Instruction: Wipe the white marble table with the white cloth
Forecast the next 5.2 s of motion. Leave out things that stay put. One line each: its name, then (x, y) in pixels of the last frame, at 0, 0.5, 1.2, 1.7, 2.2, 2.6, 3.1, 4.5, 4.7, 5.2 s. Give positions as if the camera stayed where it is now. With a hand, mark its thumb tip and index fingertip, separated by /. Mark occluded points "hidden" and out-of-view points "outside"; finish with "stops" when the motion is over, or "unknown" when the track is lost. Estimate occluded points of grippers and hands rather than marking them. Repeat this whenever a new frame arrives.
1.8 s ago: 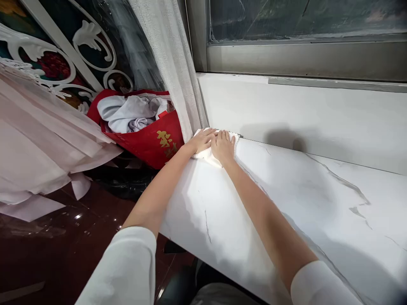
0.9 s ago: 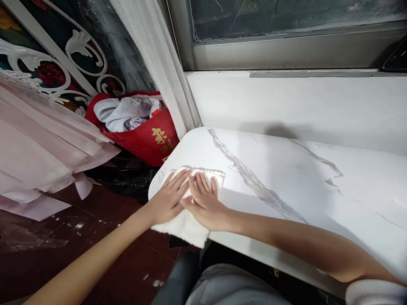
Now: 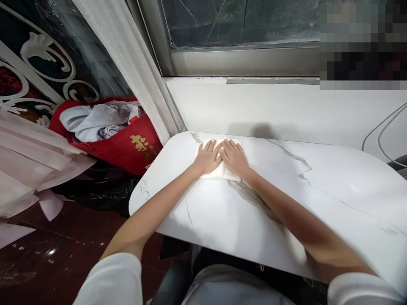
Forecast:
white cloth: (221, 160) (242, 227) (258, 150) (280, 201) (299, 213) (292, 160) (349, 223) outside outside (371, 180)
left hand: (222, 155)/(221, 144) (243, 223)/(242, 196) (263, 143)/(261, 137) (292, 199)/(290, 181) (320, 218)/(308, 192) (300, 152)/(294, 141) (368, 236)/(353, 201) outside outside (393, 185)/(389, 173)
right hand: (222, 151)/(222, 143) (243, 220)/(239, 194) (264, 141)/(260, 135) (300, 198)/(289, 179) (312, 201)/(307, 185) (299, 145)/(294, 140) (365, 211)/(350, 191) outside outside (387, 175)/(375, 162)

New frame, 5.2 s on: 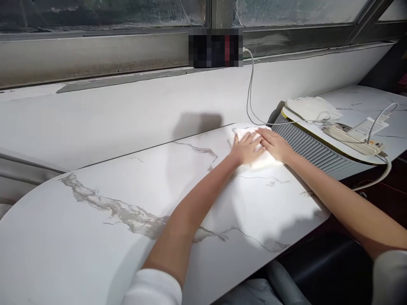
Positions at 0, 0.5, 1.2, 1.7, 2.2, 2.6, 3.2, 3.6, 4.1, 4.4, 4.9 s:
white cloth: (256, 147) (243, 140) (262, 217) (214, 146) (219, 178) (235, 249) (190, 156) (186, 159) (188, 275) (174, 222) (152, 166)
left hand: (265, 148)/(262, 138) (249, 138)/(246, 129) (279, 225)/(270, 195) (216, 140)/(217, 132) (229, 178)/(225, 160) (253, 261)/(246, 221) (189, 153)/(189, 143) (186, 159)/(185, 146) (204, 281)/(202, 237) (175, 220)/(173, 195) (151, 161)/(147, 149)
right hand: (261, 140)/(254, 132) (247, 131)/(241, 124) (271, 201)/(261, 180) (219, 135)/(216, 129) (229, 168)/(224, 154) (247, 238)/(240, 210) (191, 146)/(187, 139) (189, 151)/(186, 142) (201, 261)/(185, 232) (180, 207)/(170, 191) (154, 155)/(151, 145)

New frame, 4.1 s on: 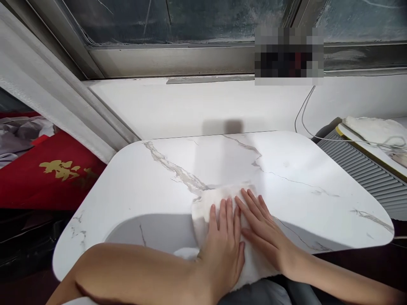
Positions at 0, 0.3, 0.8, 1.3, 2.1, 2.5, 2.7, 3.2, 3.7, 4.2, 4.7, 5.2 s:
white cloth: (234, 233) (219, 195) (203, 149) (187, 223) (170, 151) (143, 189) (110, 240) (131, 186) (149, 159) (119, 233) (128, 185) (152, 165)
left hand: (244, 243)/(244, 212) (224, 192)/(222, 173) (205, 144)/(203, 134) (191, 218)/(192, 192) (169, 146)/(173, 138) (140, 189)/(146, 172) (100, 237)/(116, 209) (125, 179)/(133, 166) (144, 153)/(150, 144) (112, 229)/(123, 200) (125, 181)/(130, 167) (146, 164)/(155, 152)
right hand: (245, 227)/(240, 198) (226, 185)/(218, 171) (208, 140)/(205, 132) (192, 225)/(190, 193) (169, 146)/(172, 136) (129, 197)/(142, 173) (53, 300)/(95, 229) (117, 180)/(128, 161) (140, 152)/(151, 141) (109, 274)/(116, 226) (126, 180)/(130, 163) (147, 165)/(156, 150)

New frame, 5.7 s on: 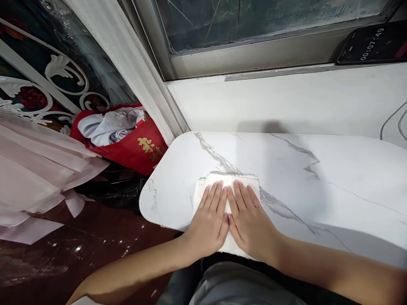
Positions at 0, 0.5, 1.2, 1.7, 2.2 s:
white cloth: (228, 213) (238, 146) (271, 209) (291, 209) (299, 155)
left hand: (227, 216)/(230, 190) (237, 143)/(237, 134) (281, 211)/(274, 182) (326, 238)/(304, 190) (324, 165)/(305, 138)
right hand: (229, 216)/(226, 191) (240, 138)/(238, 131) (275, 197)/(269, 175) (301, 202)/(296, 176) (301, 144)/(295, 135)

